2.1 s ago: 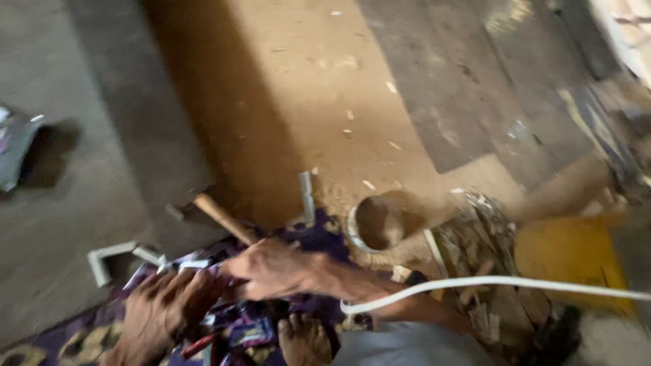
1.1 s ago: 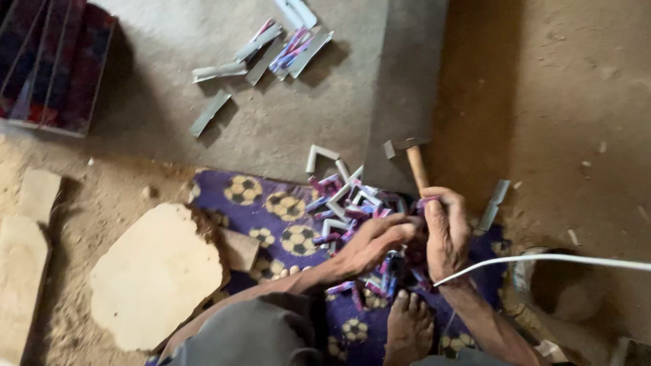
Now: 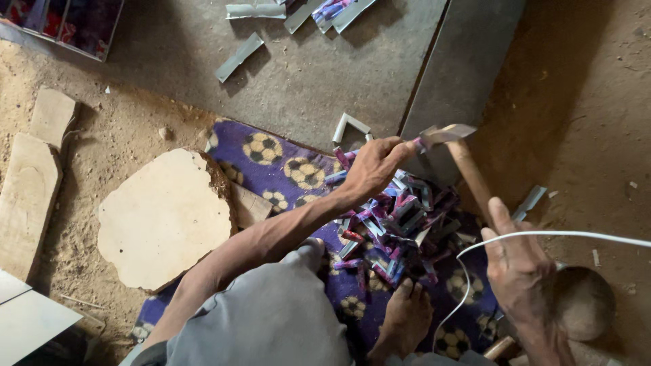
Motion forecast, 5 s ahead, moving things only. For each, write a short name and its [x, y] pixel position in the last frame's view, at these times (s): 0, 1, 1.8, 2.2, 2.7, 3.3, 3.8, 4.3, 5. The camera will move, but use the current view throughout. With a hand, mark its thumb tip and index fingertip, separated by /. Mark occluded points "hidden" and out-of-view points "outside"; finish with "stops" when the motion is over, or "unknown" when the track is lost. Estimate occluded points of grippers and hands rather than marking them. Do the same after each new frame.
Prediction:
wooden-handled hammer: [472, 178] [486, 187] [477, 163] [494, 176] [486, 197] [497, 186] [471, 164] [479, 162] [469, 174]
purple patterned metal corner piece: [418, 143] [426, 143] [428, 143] [428, 143] [431, 131] [422, 132] [422, 134] [436, 189] hidden
metal strip with purple patterned back: [239, 57] [239, 57] [239, 57] [239, 57] [239, 57] [239, 57] [239, 57] [239, 57] [292, 55]
left hand: [411, 146]/[404, 161] [418, 161]/[406, 163] [418, 153]/[406, 158] [418, 154]/[406, 160] [415, 142]/[405, 153] [415, 123]/[392, 145] [408, 129]/[391, 146] [404, 160]/[409, 164] [286, 89]/[285, 83]
right hand: [489, 235]/[500, 207] [487, 239]/[500, 218] [488, 226]/[498, 195] [495, 238]/[509, 213] [485, 249]/[500, 224] [493, 235]/[506, 217] [480, 217]/[490, 197] [481, 218]/[495, 190] [468, 226]/[483, 201]

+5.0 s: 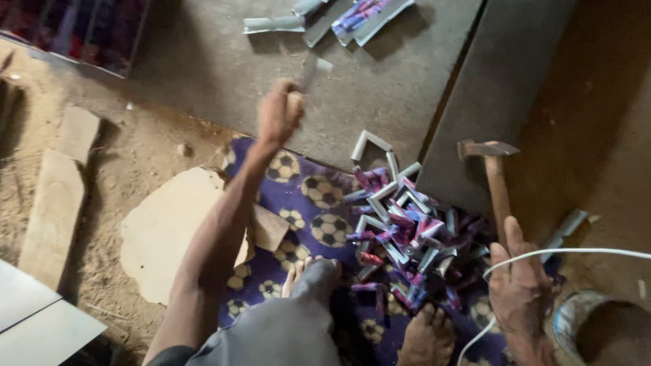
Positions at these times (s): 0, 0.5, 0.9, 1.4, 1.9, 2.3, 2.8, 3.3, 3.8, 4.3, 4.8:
wooden-handled hammer: [497, 191] [517, 203] [492, 197] [513, 186] [490, 190] [489, 195] [482, 199] [482, 199] [482, 199] [482, 199] [513, 201]
metal strip with purple patterned back: [310, 73] [435, 164] [424, 170] [433, 165] [419, 164] [420, 162] [471, 256] [471, 272] [510, 271] [446, 198] [445, 188]
left hand: [304, 98]/[303, 92] [425, 166]/[417, 160] [426, 164]/[419, 158] [427, 166]/[418, 159] [424, 158]/[411, 180] [424, 159]/[417, 178] [446, 226]/[459, 213] [446, 245]/[468, 225] [469, 253]/[474, 212] [438, 171]/[448, 173] [441, 167]/[435, 181]
right hand: [495, 246]/[512, 221] [510, 253]/[527, 234] [498, 249]/[505, 228] [509, 238]/[527, 216] [506, 247]/[523, 224] [494, 250]/[509, 230] [486, 255]/[493, 222] [469, 264]/[455, 242] [502, 235]/[506, 219] [478, 231]/[507, 203] [524, 265]/[544, 233]

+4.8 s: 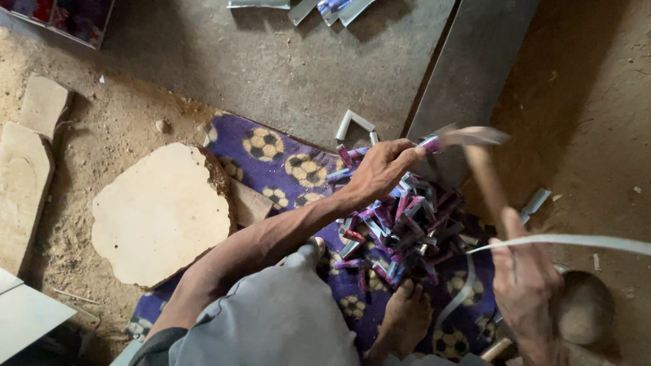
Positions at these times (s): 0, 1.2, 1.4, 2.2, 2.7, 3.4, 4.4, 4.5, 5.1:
wooden-handled hammer: [486, 181] [509, 178] [489, 165] [466, 160] [493, 170] [481, 193] [490, 174] [483, 164] [484, 176]
metal strip with purple patterned back: [428, 145] [414, 144] [414, 143] [424, 141] [424, 143] [424, 141] [426, 144] [424, 147] hidden
left hand: [420, 150]/[414, 165] [393, 149]/[400, 148] [390, 146]/[399, 149] [417, 154]/[404, 154] [413, 155]/[403, 157] [415, 129]/[396, 148] [412, 139]/[392, 155] [414, 144]/[394, 160] [382, 44]/[368, 17]
right hand: [495, 243]/[513, 212] [497, 239]/[517, 214] [482, 224]/[502, 206] [485, 227]/[492, 199] [490, 234]/[503, 211] [482, 251]/[498, 226] [488, 230]/[501, 206] [485, 221]/[498, 194] [486, 243]/[500, 216]

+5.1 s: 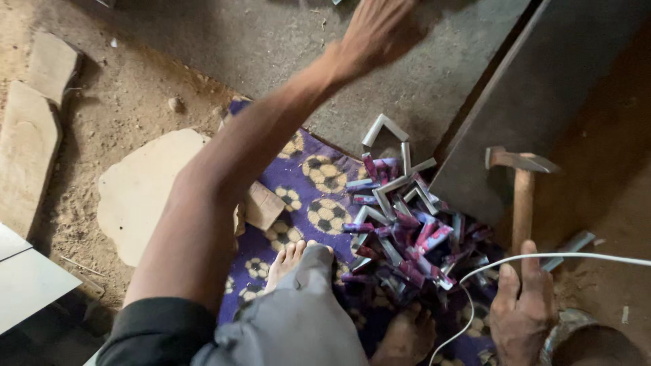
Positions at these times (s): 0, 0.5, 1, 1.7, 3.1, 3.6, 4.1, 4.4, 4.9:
wooden-handled hammer: [523, 203] [524, 205] [520, 203] [514, 222] [548, 221] [502, 213] [527, 214] [527, 214] [507, 206]
white metal strip: hidden hidden [317, 109] [318, 104] [463, 139] [461, 142] [468, 140] [469, 139] [461, 137]
pink and blue patterned strip: hidden hidden [300, 60] [314, 191] stops
right hand: [507, 270]/[529, 245] [501, 278]/[523, 260] [495, 260]/[519, 235] [507, 258]/[535, 232] [519, 277]/[525, 272] [509, 271]/[514, 262] [514, 268]/[521, 261] [516, 266]/[520, 260] [511, 268]/[506, 263]

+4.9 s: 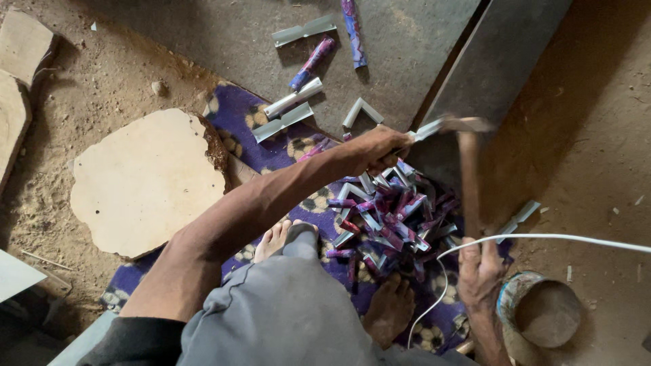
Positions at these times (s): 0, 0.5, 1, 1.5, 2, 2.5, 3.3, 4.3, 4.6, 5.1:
wooden-handled hammer: [469, 178] [465, 187] [469, 177] [469, 177] [469, 177] [469, 177] [522, 187] [507, 172] [486, 155] [478, 183]
white metal strip: [426, 130] [427, 130] [443, 168] [441, 228] [466, 221] [433, 146] [441, 137] stops
left hand: [409, 138]/[398, 156] [411, 139]/[397, 158] [411, 163]/[411, 161] [423, 216]/[433, 206] [451, 241]/[464, 189] [423, 151]/[424, 164] [418, 147]/[418, 143] [425, 151]/[412, 148] [426, 149]/[414, 147] [420, 149]/[408, 147]
right hand: [475, 245]/[471, 243] [467, 248]/[469, 242] [464, 230]/[479, 216] [427, 233]/[423, 217] [459, 220]/[454, 199] [459, 209]/[490, 189] [497, 251]/[522, 232] [483, 235]/[507, 216] [481, 225]/[495, 197] [474, 244]/[489, 224]

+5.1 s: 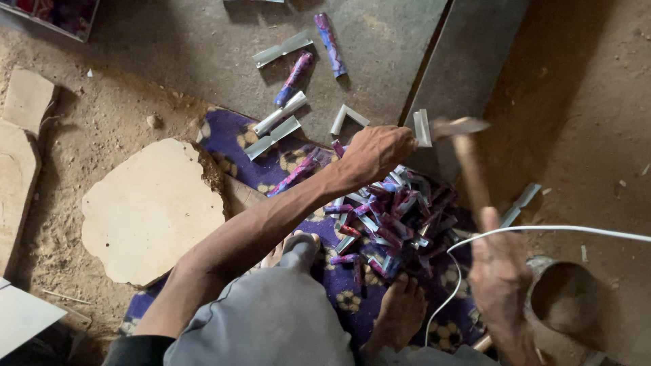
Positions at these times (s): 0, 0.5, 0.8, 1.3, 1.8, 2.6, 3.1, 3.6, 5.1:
wooden-handled hammer: [471, 173] [477, 193] [486, 199] [482, 165] [458, 153] [465, 170] [469, 186] [481, 178] [467, 183]
white metal strip: [421, 129] [431, 124] [420, 133] [418, 132] [416, 132] [440, 200] stops
metal strip with purple patterned back: [273, 137] [273, 137] [273, 137] [273, 137] [273, 137] [294, 130] [407, 156] [423, 139] [413, 133]
left hand: [412, 146]/[401, 146] [409, 123]/[401, 143] [410, 123]/[388, 141] [406, 125]/[386, 146] [410, 134]/[387, 151] [296, 149]/[287, 143] [388, 158]/[377, 153] [404, 149]/[391, 150] [400, 144]/[390, 163]
right hand: [480, 235]/[492, 213] [470, 250]/[488, 227] [480, 248]/[494, 232] [478, 225]/[494, 209] [472, 214]/[488, 189] [462, 230]/[477, 203] [467, 242]/[484, 217] [481, 240]/[500, 219] [467, 241]/[480, 219]

